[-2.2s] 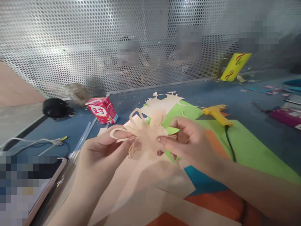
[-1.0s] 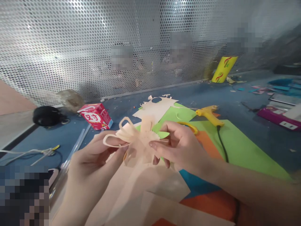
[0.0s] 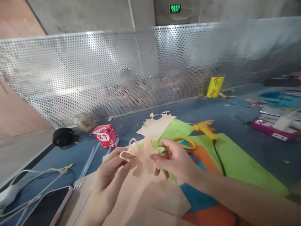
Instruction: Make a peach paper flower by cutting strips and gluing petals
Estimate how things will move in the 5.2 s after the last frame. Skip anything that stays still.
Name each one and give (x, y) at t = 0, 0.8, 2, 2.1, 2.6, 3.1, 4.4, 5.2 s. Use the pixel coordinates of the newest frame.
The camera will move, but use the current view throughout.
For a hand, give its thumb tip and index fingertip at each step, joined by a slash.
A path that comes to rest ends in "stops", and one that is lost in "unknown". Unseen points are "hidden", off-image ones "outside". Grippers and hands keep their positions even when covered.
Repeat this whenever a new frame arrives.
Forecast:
peach paper flower: (143, 157) (142, 157) (144, 164) (143, 164) (144, 165) (145, 163) (145, 161) (144, 160)
left hand: (130, 161)/(137, 164) (102, 157)/(101, 168) (137, 162)/(136, 155) (137, 162)/(136, 156) (136, 161)/(136, 155) (140, 163)/(138, 152) (138, 162)/(137, 149) (138, 160)/(134, 145)
right hand: (149, 158)/(159, 153) (151, 156)/(158, 154) (149, 166)/(155, 161) (149, 166)/(155, 161) (148, 167)/(155, 161) (148, 165)/(154, 161) (149, 165)/(155, 160) (149, 163)/(156, 160)

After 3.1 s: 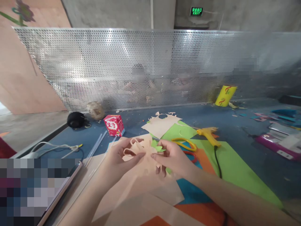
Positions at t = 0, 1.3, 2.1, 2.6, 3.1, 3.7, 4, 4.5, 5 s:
left hand: (144, 151)/(143, 142) (142, 150)/(142, 140) (143, 148)/(140, 135) (136, 142)/(134, 131) (139, 147)/(138, 135) (139, 143)/(132, 134) (138, 147)/(134, 134) (140, 149)/(135, 135) (140, 149)/(135, 133)

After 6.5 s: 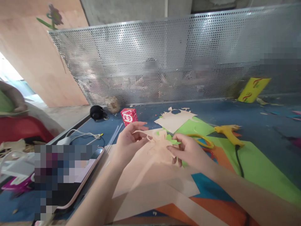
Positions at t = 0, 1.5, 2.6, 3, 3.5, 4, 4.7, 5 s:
peach paper flower: (160, 146) (163, 146) (165, 148) (169, 144) (169, 143) (168, 140) (167, 141) (169, 142)
left hand: (151, 137)/(145, 126) (157, 134)/(156, 135) (162, 136)/(161, 131) (166, 141)/(159, 143) (167, 140)/(161, 140) (163, 135)/(163, 137) (158, 130)/(161, 134) (166, 141)/(165, 137)
right hand: (167, 147)/(174, 146) (167, 145)/(171, 143) (168, 140)/(173, 145) (169, 141)/(174, 144) (170, 144)/(174, 143) (172, 137)/(176, 141) stops

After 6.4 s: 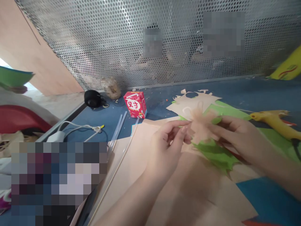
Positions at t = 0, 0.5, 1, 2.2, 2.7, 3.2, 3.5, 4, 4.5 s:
peach paper flower: (201, 126) (198, 130) (196, 131) (194, 136) (191, 133) (193, 131) (194, 129) (192, 134) (196, 132)
right hand: (205, 125)/(212, 133) (205, 127)/(212, 134) (206, 130)/(208, 135) (202, 138)/(210, 143) (201, 134)/(209, 139) (205, 133)/(207, 136) (203, 130)/(208, 132) (200, 139)/(202, 133) (204, 144)/(203, 132)

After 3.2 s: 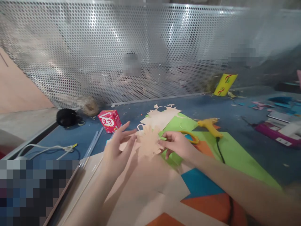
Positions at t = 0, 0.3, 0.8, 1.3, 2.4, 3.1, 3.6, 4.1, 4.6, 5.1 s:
peach paper flower: (150, 141) (150, 140) (148, 143) (150, 141) (171, 133) (172, 129) (177, 141) (166, 139) stops
narrow peach paper strip: hidden hidden hidden hidden hidden (140, 129) (140, 129) (140, 129) (133, 123) (121, 114)
wide notched peach paper scrap: (188, 214) (188, 214) (188, 214) (188, 214) (188, 214) (188, 214) (188, 214) (184, 214) (172, 198) (172, 198)
left hand: (134, 135)/(131, 125) (106, 137)/(91, 156) (143, 142)/(139, 142) (147, 141)/(141, 152) (141, 143)/(139, 139) (139, 142)/(138, 135) (157, 139)/(154, 136) (134, 134)/(129, 124) (141, 132)/(150, 126) (124, 114)/(122, 119)
right hand: (156, 142)/(161, 144) (156, 140)/(162, 141) (155, 147)/(158, 142) (155, 150)/(158, 141) (170, 124)/(174, 126) (172, 125)/(171, 123) (170, 132)/(167, 130) (160, 212)/(138, 171) (155, 156)/(150, 152) (205, 100)/(201, 109)

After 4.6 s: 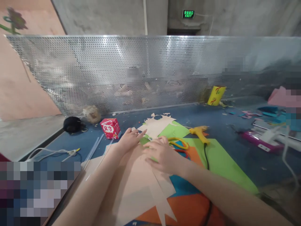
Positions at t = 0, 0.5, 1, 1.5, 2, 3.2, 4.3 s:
narrow peach paper strip: (130, 129) (120, 121) (122, 128) (114, 128) (119, 129) (113, 128) (139, 127)
red and yellow scissors: (175, 145) (175, 145) (175, 145) (173, 148) (168, 136) (151, 139) (162, 129)
left hand: (138, 137)/(146, 132) (122, 121)/(121, 125) (128, 133)/(126, 132) (120, 129)/(119, 130) (124, 134)/(124, 134) (123, 129)/(119, 127) (136, 135)/(137, 139)
right hand: (147, 157)/(144, 154) (191, 110)/(189, 117) (196, 132)/(201, 130) (174, 148)/(175, 145) (180, 133)/(176, 132) (155, 152)/(163, 146) (157, 138)/(168, 132)

